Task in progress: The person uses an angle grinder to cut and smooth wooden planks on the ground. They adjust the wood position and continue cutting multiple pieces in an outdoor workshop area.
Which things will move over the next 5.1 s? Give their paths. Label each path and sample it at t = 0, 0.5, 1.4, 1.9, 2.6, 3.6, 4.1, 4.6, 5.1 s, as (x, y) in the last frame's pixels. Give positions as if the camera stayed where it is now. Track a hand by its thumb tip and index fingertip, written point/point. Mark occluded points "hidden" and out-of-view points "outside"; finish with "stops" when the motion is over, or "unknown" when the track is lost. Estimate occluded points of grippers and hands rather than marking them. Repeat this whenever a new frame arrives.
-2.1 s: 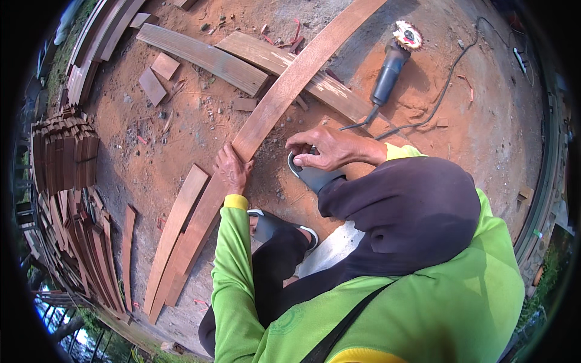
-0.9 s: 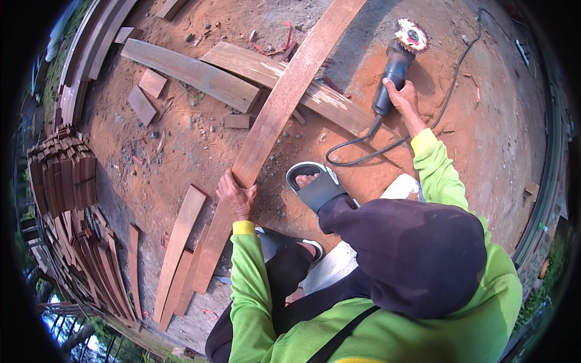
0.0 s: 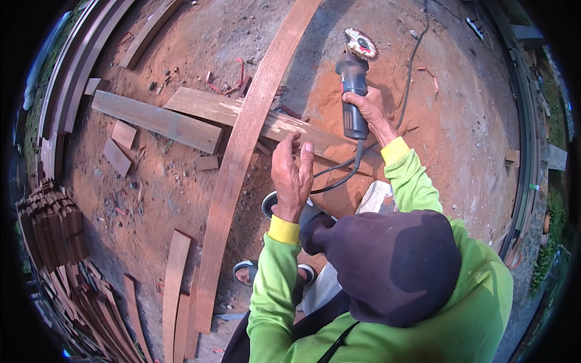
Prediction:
angle grinder with saw blade: (355, 83) (327, 99) (358, 112) (360, 112) (351, 108) (322, 102) (321, 103) stops
left hand: (313, 146)/(296, 135) (344, 150)/(326, 126) (374, 163)/(358, 136) (374, 162)/(356, 138) (368, 167)/(344, 140) (249, 175)/(224, 156) stops
right hand: (344, 96)/(347, 94) (345, 98)/(329, 102) (383, 98)/(354, 108) (384, 97)/(353, 110) (360, 104)/(347, 116) (326, 115)/(327, 88) stops

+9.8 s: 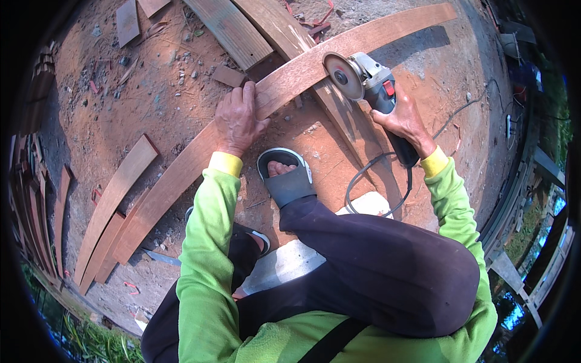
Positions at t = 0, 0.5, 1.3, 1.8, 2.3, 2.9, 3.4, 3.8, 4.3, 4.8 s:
angle grinder with saw blade: (379, 93) (377, 92) (376, 89) (376, 90) (376, 88) (375, 86) (374, 84) stops
right hand: (374, 109)/(388, 92) (375, 109)/(387, 89) (373, 104)/(386, 87) (374, 105)/(384, 84) (373, 104)/(383, 83) (373, 102)/(383, 79) (372, 100)/(384, 82) stops

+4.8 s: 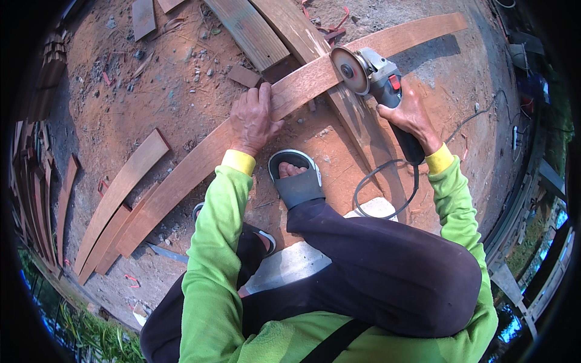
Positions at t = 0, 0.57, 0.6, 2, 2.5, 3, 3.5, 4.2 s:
angle grinder with saw blade: (384, 89) (383, 87) (383, 87) (380, 79) (376, 60) (424, 78) (436, 107) (429, 107)
long reddish-brown wooden plank: (262, 107) (262, 107) (262, 107) (264, 108) (262, 108) (229, 138) (221, 143) (221, 143)
shorter reddish-brown plank piece: hidden hidden hidden hidden hidden (392, 39) (415, 35) (370, 11)
left hand: (279, 120)/(269, 86) (276, 120)/(268, 85) (276, 120)/(268, 85) (277, 120)/(269, 86) (276, 120)/(267, 86) (294, 111)/(270, 77) (349, 81)/(333, 49) (273, 52)/(255, 26)
right hand: (383, 105)/(395, 91) (381, 103)/(394, 90) (381, 103)/(394, 90) (378, 94)/(394, 81) (373, 76)/(384, 60) (414, 80)/(421, 78) (432, 100)/(431, 102) (425, 103)/(421, 104)

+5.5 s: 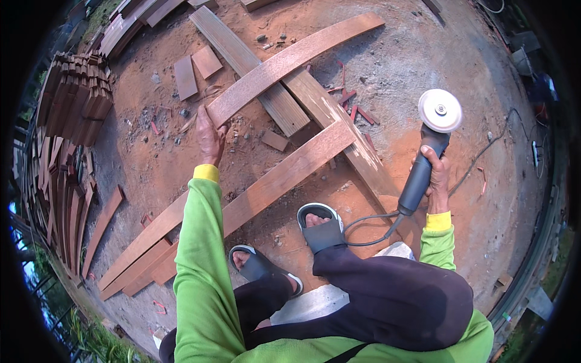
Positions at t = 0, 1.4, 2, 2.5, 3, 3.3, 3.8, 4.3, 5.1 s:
angle grinder with saw blade: (428, 151) (428, 153) (413, 150) (407, 149) (404, 150) stops
long reddish-brown wooden plank: (253, 200) (289, 168) (292, 170) (294, 164) (298, 162) (306, 156) stops
shorter reddish-brown plank piece: (283, 63) (278, 82) stops
left hand: (230, 124)/(202, 103) (281, 188)/(274, 157) (284, 191)/(276, 159) (285, 186)/(280, 152) (300, 177)/(285, 149) (316, 169)/(296, 142) stops
right hand: (426, 146)/(423, 151) (422, 150)/(422, 153) (404, 156)/(411, 149) (401, 160)/(408, 150) (398, 163)/(409, 145) (399, 168)/(409, 145) stops

